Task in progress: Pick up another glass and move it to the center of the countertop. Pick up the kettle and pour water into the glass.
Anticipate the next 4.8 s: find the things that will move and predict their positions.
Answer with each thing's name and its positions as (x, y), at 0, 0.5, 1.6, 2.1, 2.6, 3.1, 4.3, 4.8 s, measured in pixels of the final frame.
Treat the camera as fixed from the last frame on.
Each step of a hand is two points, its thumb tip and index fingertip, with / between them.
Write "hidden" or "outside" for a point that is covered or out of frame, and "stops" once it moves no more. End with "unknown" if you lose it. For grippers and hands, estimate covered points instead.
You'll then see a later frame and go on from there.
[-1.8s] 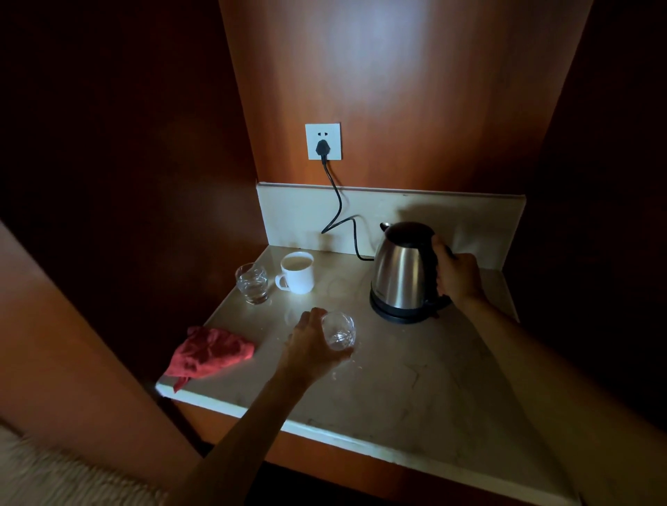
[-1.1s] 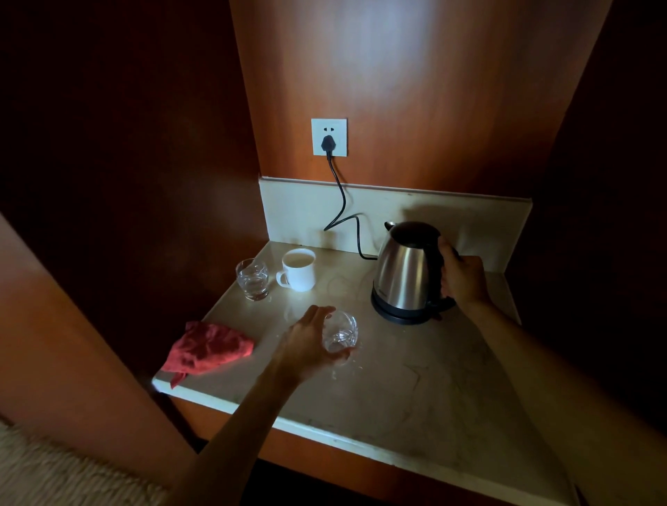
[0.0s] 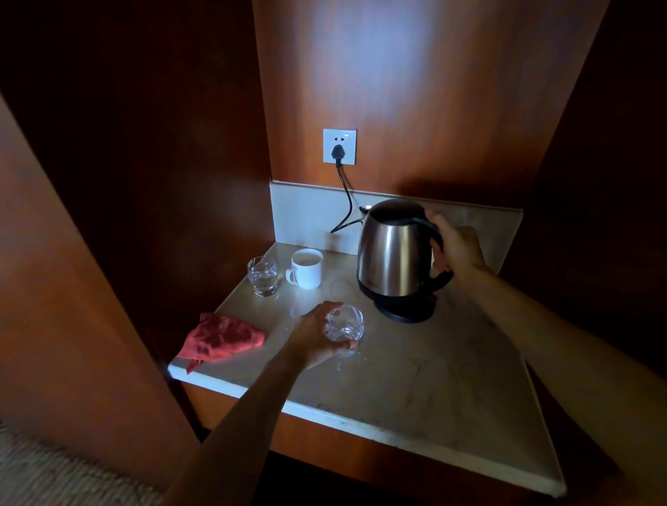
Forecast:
steel electric kettle: (397, 250) (395, 281) (425, 330) (425, 326) (420, 319) (418, 312) (415, 304) (413, 302)
right hand: (426, 211)/(430, 241) (421, 222)/(441, 263) (400, 270)/(442, 287) (395, 269)/(439, 281) (380, 266)/(424, 271) (371, 265)/(416, 266) (365, 263)/(401, 259) (360, 264)/(396, 259)

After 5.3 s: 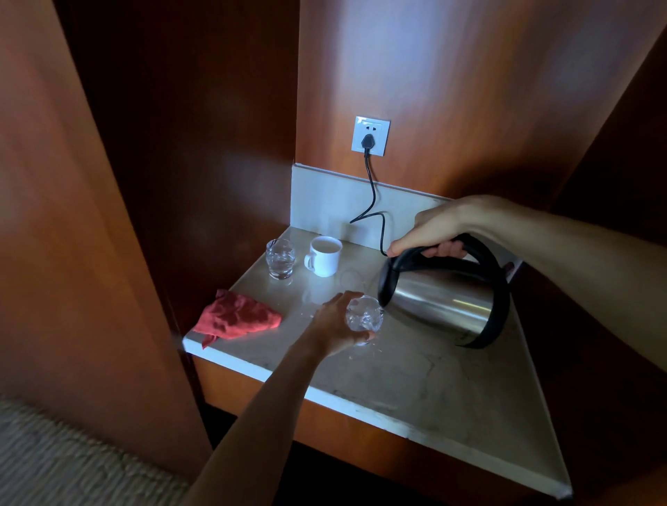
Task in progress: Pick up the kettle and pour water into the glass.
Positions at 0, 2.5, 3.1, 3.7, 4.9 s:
steel electric kettle: (445, 295) (434, 284) (437, 291) (446, 320) (451, 318)
right hand: (394, 256)/(430, 249) (375, 270)/(405, 255) (380, 261)/(413, 251) (420, 269)/(466, 287) (423, 265)/(461, 284)

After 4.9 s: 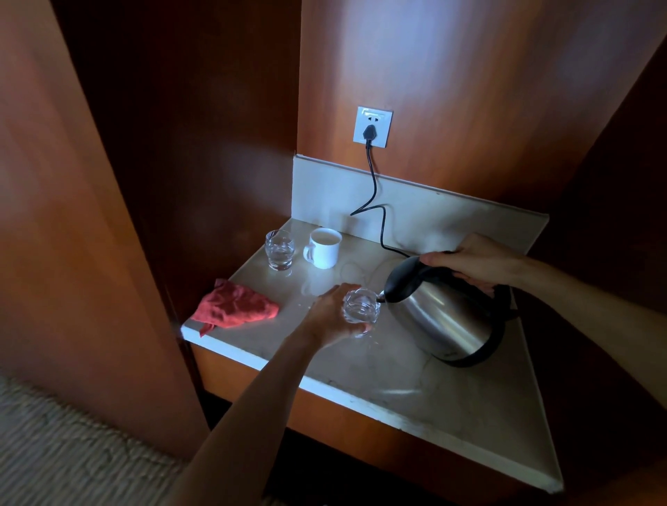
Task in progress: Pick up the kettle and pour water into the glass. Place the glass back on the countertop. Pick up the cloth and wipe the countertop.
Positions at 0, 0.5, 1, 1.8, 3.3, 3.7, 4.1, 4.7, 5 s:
clear drinking glass: (361, 308) (361, 308) (360, 309) (360, 309) (370, 251) stops
steel electric kettle: (446, 311) (443, 258) (428, 259) (435, 258) (430, 260) stops
red cloth: (232, 306) (232, 306) (232, 306) (232, 306) (232, 306) (232, 306) (232, 306) (234, 303) (248, 310)
left hand: (369, 331)/(362, 290) (371, 331)/(362, 288) (372, 331)/(359, 285) (372, 331)/(360, 286) (383, 256)/(361, 232) (381, 256)/(358, 233) (385, 256)/(359, 231) (266, 307)/(255, 307) (280, 307)/(274, 315)
right hand: (419, 257)/(458, 277) (479, 212)/(489, 247) (460, 227)/(459, 258) (475, 229)/(471, 252) (462, 239)/(465, 267) (463, 239)/(462, 269) stops

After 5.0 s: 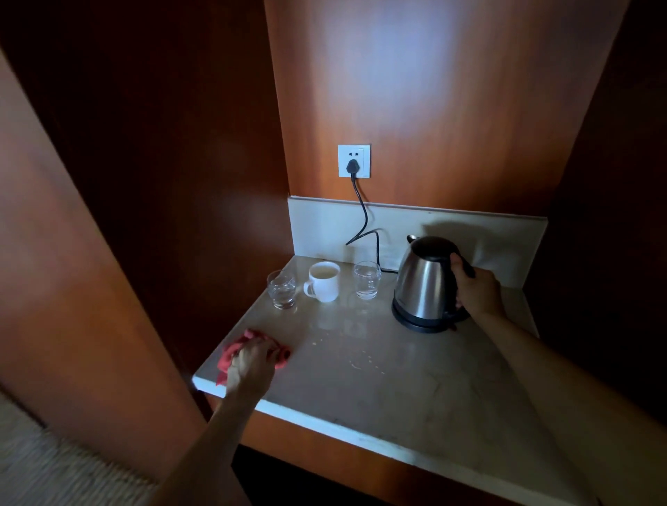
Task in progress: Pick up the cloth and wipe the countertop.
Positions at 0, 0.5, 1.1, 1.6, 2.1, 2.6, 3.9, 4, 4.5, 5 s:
red cloth: (251, 355) (293, 358) (287, 359) (284, 352) (282, 353) (337, 352) (360, 305) (360, 304) (358, 317) (337, 356)
left hand: (281, 348)/(276, 357) (288, 359)/(281, 350) (269, 353)/(254, 354) (275, 373)/(273, 360) (275, 377)/(272, 365) (332, 370)/(331, 359) (359, 320)/(358, 306) (359, 319)/(358, 304) (354, 334)/(355, 316) (330, 380)/(333, 360)
right hand: (454, 255)/(453, 286) (433, 265)/(442, 252) (298, 340)/(299, 339) (285, 372)/(286, 358) (280, 370)/(280, 353) (342, 363)/(338, 350) (365, 318)/(366, 307) (364, 317)/(365, 306) (361, 336)/(362, 325) (338, 383)/(339, 364)

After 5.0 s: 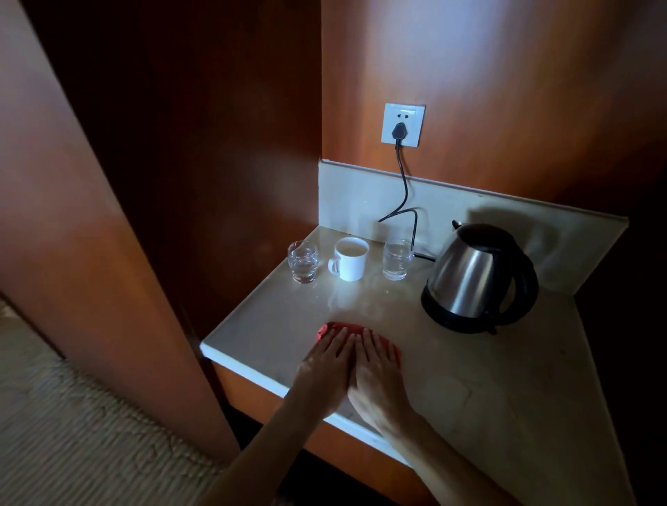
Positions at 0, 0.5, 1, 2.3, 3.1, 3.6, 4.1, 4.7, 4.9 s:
red cloth: (356, 343) (322, 304) (321, 300) (404, 315) (389, 334) (452, 365) (424, 338) (332, 353) (309, 324)
left hand: (346, 368)/(351, 346) (315, 323)/(315, 308) (315, 325)/(312, 307) (397, 325)/(397, 310) (384, 347)/(383, 328) (452, 380)/(448, 357) (413, 359)/(417, 340) (320, 376)/(323, 360) (296, 340)/(299, 335)
right hand: (356, 373)/(357, 352) (321, 321)/(323, 306) (322, 317)/(323, 305) (408, 333)/(408, 316) (395, 350)/(392, 330) (464, 383)/(456, 360) (425, 367)/(425, 351) (326, 383)/(330, 362) (311, 347)/(310, 330)

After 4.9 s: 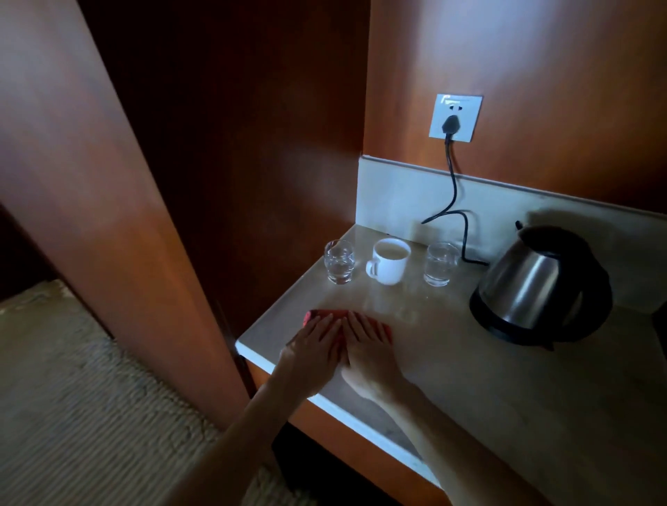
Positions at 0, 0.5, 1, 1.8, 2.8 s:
red cloth: (345, 329) (401, 328) (415, 376) (430, 332) (303, 316)
left hand: (331, 344)/(334, 339) (395, 342)/(394, 330) (407, 397)/(411, 370) (423, 343)/(424, 328) (291, 334)/(295, 322)
right hand: (346, 353)/(345, 335) (408, 342)/(402, 326) (417, 400)/(413, 374) (435, 346)/(433, 331) (298, 338)/(305, 321)

